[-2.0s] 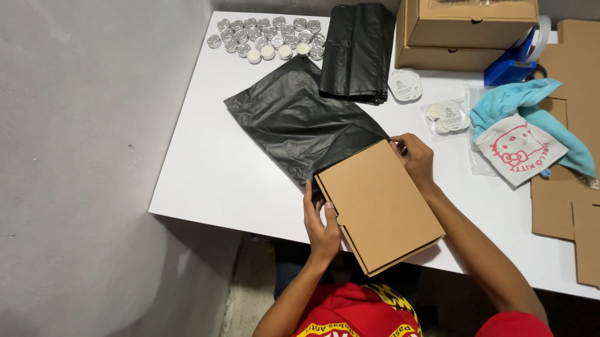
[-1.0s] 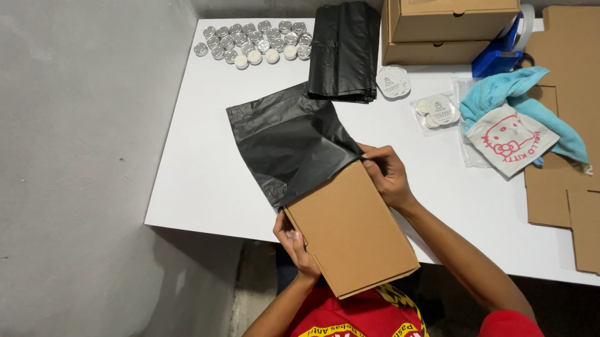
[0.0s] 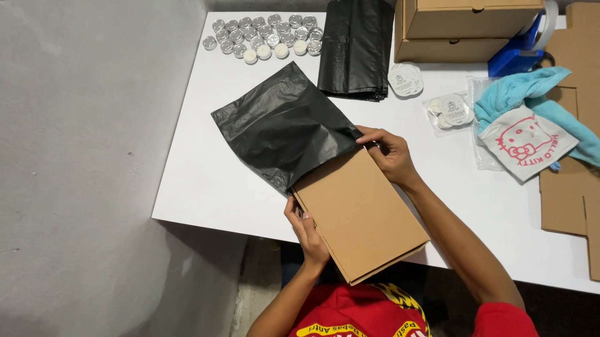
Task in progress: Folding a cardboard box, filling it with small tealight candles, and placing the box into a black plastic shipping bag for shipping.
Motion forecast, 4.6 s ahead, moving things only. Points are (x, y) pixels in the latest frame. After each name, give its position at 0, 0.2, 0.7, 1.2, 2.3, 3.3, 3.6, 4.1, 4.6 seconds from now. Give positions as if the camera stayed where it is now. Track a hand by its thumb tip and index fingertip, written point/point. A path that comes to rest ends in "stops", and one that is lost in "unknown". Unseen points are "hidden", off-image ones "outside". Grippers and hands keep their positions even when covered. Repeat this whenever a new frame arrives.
brown cardboard box: (360, 213) (365, 212) (377, 210) (377, 211) (372, 209) (370, 213) (368, 210) (372, 211) (373, 210)
black plastic shipping bag: (284, 126) (294, 124) (305, 119) (311, 111) (346, 95) (340, 107) (327, 102) (341, 104) (345, 104)
left hand: (305, 214)/(295, 198) (311, 210)/(300, 192) (323, 200)/(312, 180) (321, 199)/(312, 178) (330, 191)/(312, 162) (325, 206)/(301, 177) (321, 203)/(299, 177) (325, 199)/(308, 173) (327, 198)/(317, 170)
right hand: (366, 144)/(360, 142) (377, 148)/(372, 145) (390, 104)/(385, 110) (358, 89)/(360, 84) (408, 159)/(409, 156) (409, 171)/(407, 163) (404, 169)/(401, 161) (416, 167)/(415, 163) (412, 166)/(420, 145)

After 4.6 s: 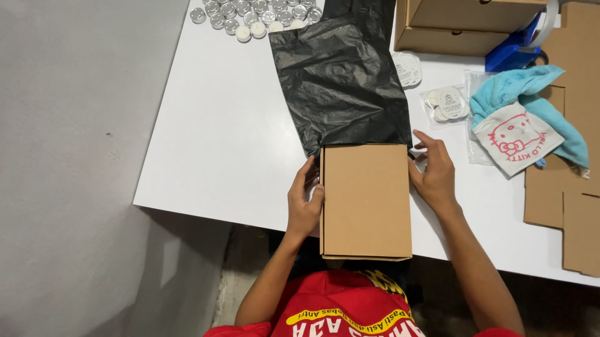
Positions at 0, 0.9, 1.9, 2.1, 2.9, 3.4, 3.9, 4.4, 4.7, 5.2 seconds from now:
brown cardboard box: (366, 199) (365, 198) (366, 208) (369, 208) (370, 197) (370, 190) (378, 187) (379, 186) (363, 179) (360, 178)
black plastic shipping bag: (343, 89) (347, 87) (358, 95) (360, 95) (356, 94) (345, 89) (337, 91) (333, 97) (333, 92) (326, 93)
left hand: (321, 186)/(312, 157) (324, 183)/(300, 160) (331, 220)/(306, 169) (332, 283)/(310, 185) (352, 253)/(309, 184) (314, 169)/(306, 153) (320, 151)/(314, 137) (335, 175)/(331, 161) (318, 219)/(297, 174) (360, 244)/(304, 178)
right hand: (406, 156)/(416, 135) (410, 163)/(411, 147) (418, 199)/(415, 161) (422, 278)/(429, 181) (404, 258)/(410, 186) (344, 277)/(405, 229) (343, 241)/(389, 218) (337, 240)/(397, 208) (417, 200)/(423, 175) (391, 135)/(390, 128)

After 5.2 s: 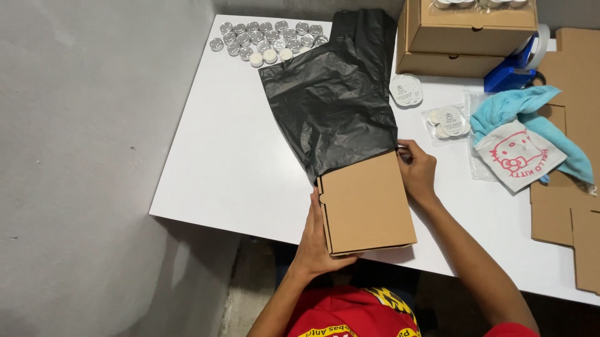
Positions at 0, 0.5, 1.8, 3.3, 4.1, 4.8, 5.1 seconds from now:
brown cardboard box: (364, 192) (364, 191) (362, 178) (362, 172) (358, 172) (355, 184) (361, 174)
black plastic shipping bag: (331, 112) (338, 112) (358, 108) (351, 110) (341, 113) (331, 123) (328, 124)
left hand: (364, 257)/(311, 191) (363, 251)/(310, 188) (347, 249)/(300, 172) (348, 230)/(298, 172) (344, 239)/(313, 175) (329, 175)/(330, 169) (333, 176)/(331, 172)
right hand: (395, 152)/(395, 145) (403, 158)/(388, 159) (391, 246)/(418, 159) (380, 230)/(384, 192) (387, 227)/(392, 202) (397, 230)/(396, 211) (401, 225)/(424, 188)

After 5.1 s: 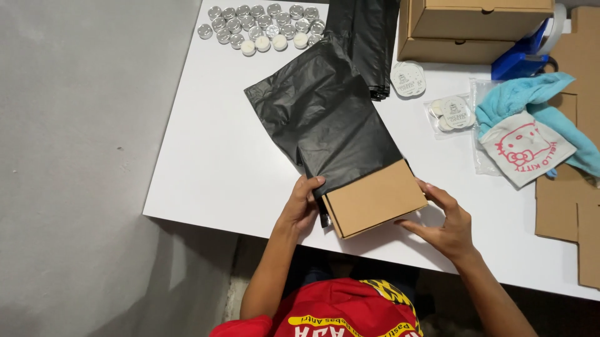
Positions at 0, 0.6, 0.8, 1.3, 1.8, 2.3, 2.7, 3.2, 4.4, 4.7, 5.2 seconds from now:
brown cardboard box: (361, 170) (366, 177) (368, 173) (357, 159) (351, 157) hidden hidden hidden hidden hidden hidden
black plastic shipping bag: (325, 120) (340, 127) (350, 126) (350, 140) (344, 141) (339, 142) (342, 145) (340, 143) (341, 150) stops
left hand: (331, 176)/(329, 171) (340, 182)/(338, 173) (341, 176)/(340, 168) (343, 191)/(340, 187) (332, 187)/(321, 184) (325, 213)/(309, 179) (307, 196)/(307, 175) (306, 189)/(309, 179) (289, 215)/(303, 205) (294, 207)/(315, 201) (300, 222)/(283, 174)
right hand: (402, 223)/(426, 186) (403, 238)/(401, 162) (402, 222)/(405, 171) (393, 198)/(408, 181) (371, 200)/(371, 167) (367, 198)/(373, 169) (370, 184)/(371, 167) (371, 180)/(374, 177) (398, 198)/(387, 193) (387, 196)/(373, 195) (399, 214)/(390, 168)

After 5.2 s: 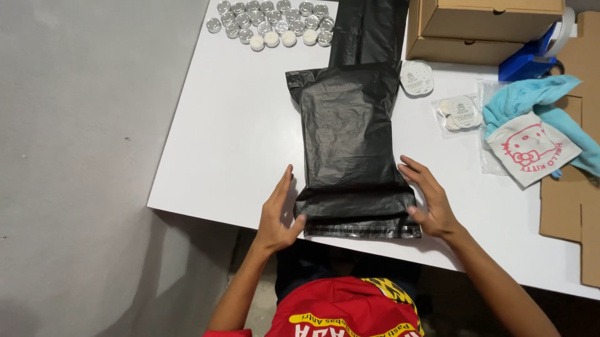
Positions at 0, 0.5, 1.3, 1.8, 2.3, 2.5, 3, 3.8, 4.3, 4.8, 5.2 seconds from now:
black plastic shipping bag: (350, 148) (349, 142) (352, 152) (349, 154) (348, 138) (348, 139) (349, 136) (353, 136) stops
left hand: (307, 217)/(291, 169) (318, 186)/(308, 172) (301, 208)/(312, 205) (297, 220)/(306, 209) (292, 178)/(295, 166) (287, 183)/(294, 171) (303, 185)/(301, 186) (300, 162)/(296, 175) (336, 188)/(333, 166) (334, 185)/(327, 169) (332, 184)/(327, 168)
right hand: (406, 210)/(398, 165) (381, 178)/(394, 168) (411, 191)/(391, 200) (408, 212)/(399, 199) (405, 171)/(402, 168) (409, 175)/(401, 167) (402, 176)/(397, 177) (415, 158)/(429, 137) (359, 179)/(350, 162) (558, 61)/(548, 59) (540, 49)/(542, 56)

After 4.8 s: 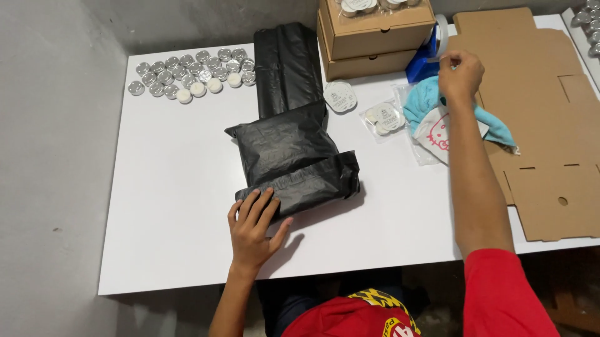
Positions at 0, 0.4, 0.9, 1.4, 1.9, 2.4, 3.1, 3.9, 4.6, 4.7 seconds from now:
strip of clear tape: hidden (436, 53) (432, 60) (433, 73) (433, 91) (286, 185) (286, 181) (288, 182) (294, 185) (294, 185)
left hand: (289, 216)/(278, 202) (287, 215)/(278, 201) (285, 213)/(277, 201) (285, 213)/(277, 202) (290, 217)/(279, 203) (293, 219)/(280, 201) (294, 220)/(280, 201) (293, 221)/(281, 201) (309, 219)/(316, 201) (307, 222)/(313, 203)
right hand: (447, 58)/(439, 58) (432, 51)/(436, 56) (438, 60)/(440, 62) (432, 71)/(430, 70) (435, 84)/(431, 84) (300, 184)/(287, 181) (298, 181)/(290, 173) (299, 185)/(295, 176) (303, 106)/(303, 105) (300, 110)/(306, 110)

